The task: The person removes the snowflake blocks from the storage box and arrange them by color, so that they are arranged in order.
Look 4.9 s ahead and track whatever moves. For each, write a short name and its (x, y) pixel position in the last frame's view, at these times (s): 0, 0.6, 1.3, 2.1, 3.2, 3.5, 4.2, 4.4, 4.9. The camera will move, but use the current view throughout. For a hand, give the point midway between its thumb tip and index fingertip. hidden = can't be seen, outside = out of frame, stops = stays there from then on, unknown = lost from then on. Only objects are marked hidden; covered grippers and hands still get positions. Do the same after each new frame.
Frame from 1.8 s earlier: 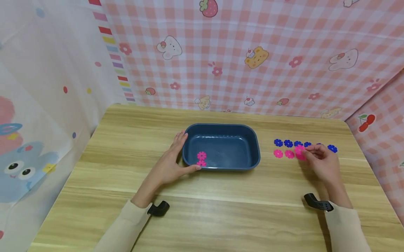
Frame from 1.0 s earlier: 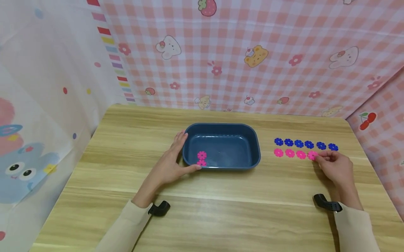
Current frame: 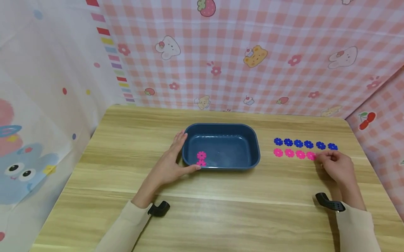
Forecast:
right hand: (312, 154) (298, 146) (274, 142) (248, 138) (208, 143) (201, 145) (201, 153) (202, 154) (202, 149)

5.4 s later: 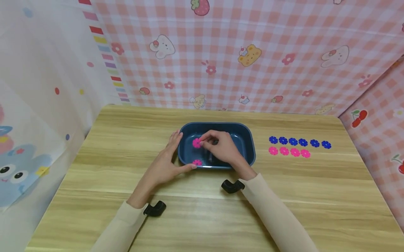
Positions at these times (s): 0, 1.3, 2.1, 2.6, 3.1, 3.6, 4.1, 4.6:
pink snowflake block: (197, 143) (231, 133) (269, 136) (295, 142) (313, 150) (317, 153) (318, 156) (318, 156)
right hand: (200, 141) (231, 133) (268, 135) (293, 141) (309, 148) (315, 151) (317, 160) (315, 153)

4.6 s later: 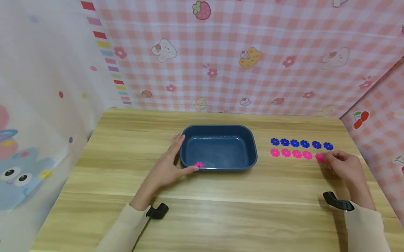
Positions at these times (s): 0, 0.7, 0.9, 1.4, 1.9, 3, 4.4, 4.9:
pink snowflake block: (199, 165) (199, 165) (199, 165) (199, 165) (199, 165) (198, 165) (200, 157) (205, 149)
right hand: (317, 154) (285, 144) (276, 143) (256, 139) (234, 142) (197, 154) (202, 154) (207, 147)

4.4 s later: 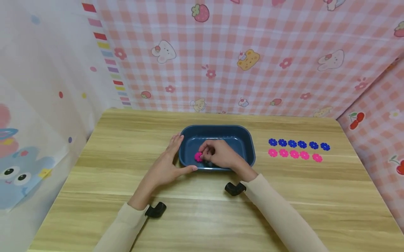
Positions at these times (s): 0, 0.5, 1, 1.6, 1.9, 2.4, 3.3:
pink snowflake block: (199, 157) (203, 149) (216, 147) (235, 142) (244, 141) (265, 140) (314, 147)
right hand: (201, 154) (205, 147) (217, 145) (236, 141) (244, 140) (265, 139) (311, 147)

